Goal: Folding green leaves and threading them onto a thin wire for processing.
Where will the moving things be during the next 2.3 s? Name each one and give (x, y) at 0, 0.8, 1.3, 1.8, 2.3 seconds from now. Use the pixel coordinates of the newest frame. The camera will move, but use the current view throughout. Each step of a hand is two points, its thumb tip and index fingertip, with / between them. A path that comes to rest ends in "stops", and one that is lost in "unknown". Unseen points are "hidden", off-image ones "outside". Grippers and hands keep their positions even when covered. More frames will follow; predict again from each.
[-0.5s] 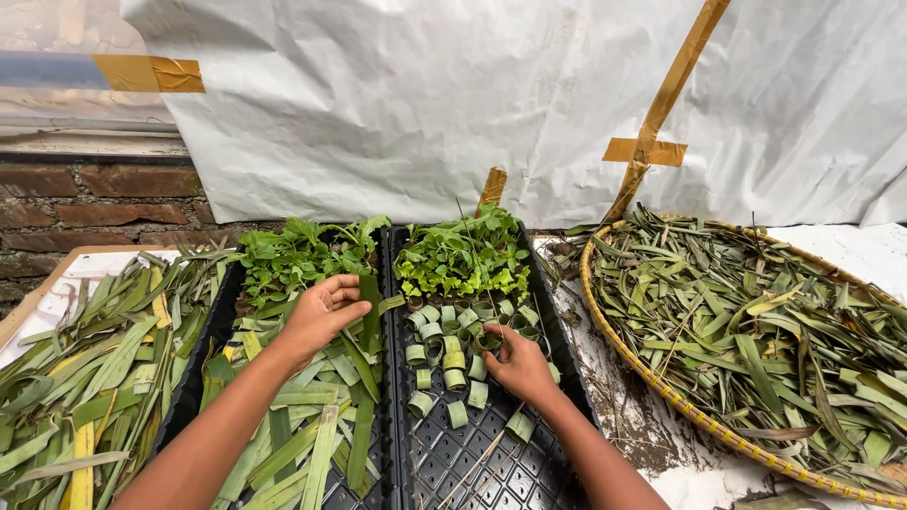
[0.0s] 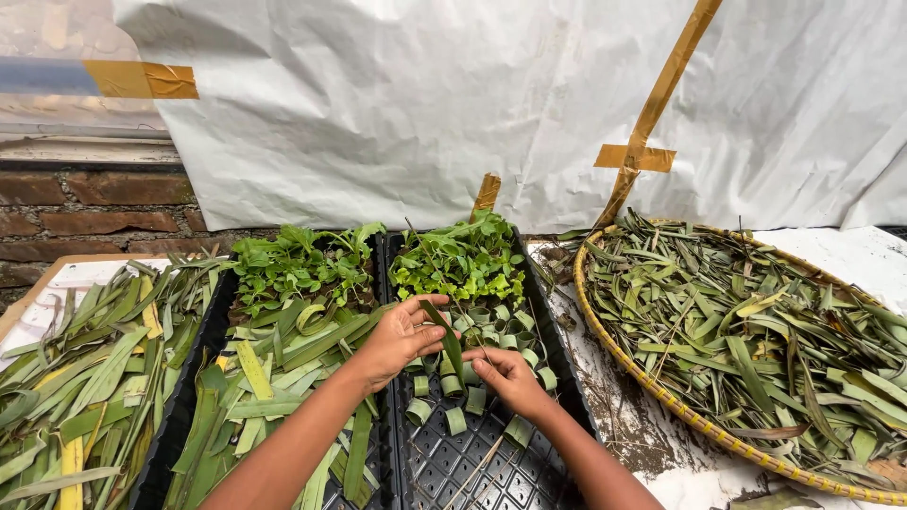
dark green leaf strip: (446, 337) (468, 330) (475, 342) stops
thin wire: (449, 293) (519, 269) (520, 269) (481, 277) (467, 282)
left hand: (446, 330)/(448, 300) (444, 322)/(449, 313) (473, 348)/(473, 335) (454, 335)/(455, 341) (469, 341)/(456, 358)
right hand: (474, 358)/(457, 354) (496, 328)/(501, 349) (494, 332)/(494, 330) (500, 330)/(482, 351) (494, 347)/(486, 360)

